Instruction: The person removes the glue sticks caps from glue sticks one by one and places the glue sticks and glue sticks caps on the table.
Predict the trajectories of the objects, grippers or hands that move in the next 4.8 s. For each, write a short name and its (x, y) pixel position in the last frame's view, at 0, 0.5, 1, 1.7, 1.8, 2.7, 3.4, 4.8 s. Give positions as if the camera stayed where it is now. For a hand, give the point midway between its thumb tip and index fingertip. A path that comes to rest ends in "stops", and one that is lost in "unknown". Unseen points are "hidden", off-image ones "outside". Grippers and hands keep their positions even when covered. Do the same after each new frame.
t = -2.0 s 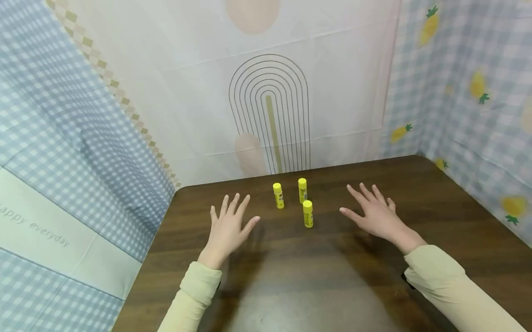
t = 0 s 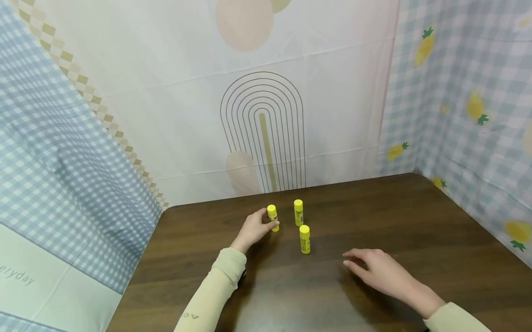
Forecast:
yellow glue stick: (274, 219) (274, 220) (274, 220) (270, 208) (267, 204) (257, 202) (268, 223) (297, 278)
yellow glue stick cap: (272, 208) (272, 209) (272, 209) (268, 196) (266, 192) (261, 191) (280, 217) (312, 275)
left hand: (278, 219) (279, 220) (279, 221) (276, 209) (274, 205) (263, 204) (268, 224) (292, 274)
right hand: (344, 259) (342, 261) (341, 264) (339, 263) (339, 264) (337, 271) (342, 271) (325, 273)

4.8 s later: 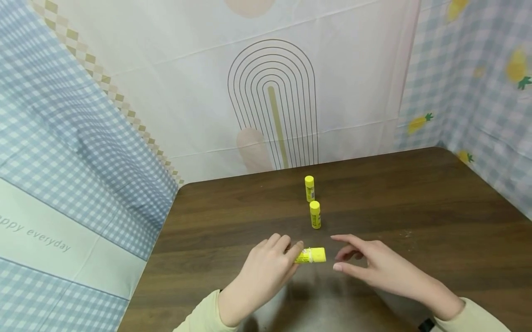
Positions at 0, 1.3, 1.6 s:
left hand: (300, 252) (303, 266) (304, 264)
right hand: (334, 251) (321, 268) (322, 267)

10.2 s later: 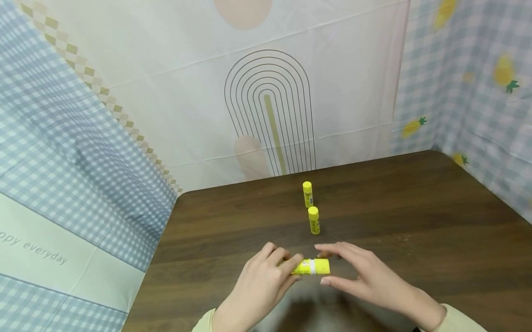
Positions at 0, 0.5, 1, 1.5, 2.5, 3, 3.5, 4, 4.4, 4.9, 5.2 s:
yellow glue stick cap: (322, 267) (322, 267) (321, 267) (321, 267) (321, 268) (322, 270) (323, 271) (325, 272) (331, 267) (356, 255) (384, 247)
left hand: (303, 269) (302, 269) (301, 271) (301, 272) (301, 272) (302, 273) (302, 275) (303, 276) (299, 276) (295, 276) (293, 275)
right hand: (321, 266) (319, 270) (318, 271) (319, 268) (320, 271) (321, 273) (323, 274) (325, 275) (331, 271) (355, 258) (382, 250)

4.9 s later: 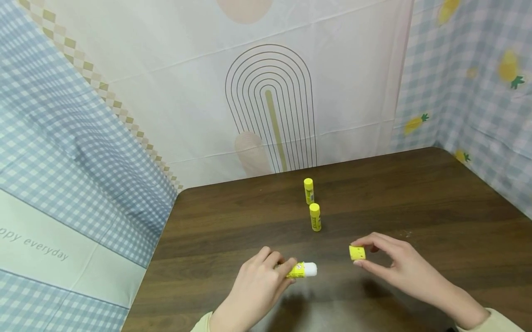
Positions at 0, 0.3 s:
yellow glue stick cap: (357, 253) (386, 244)
right hand: (357, 255) (383, 248)

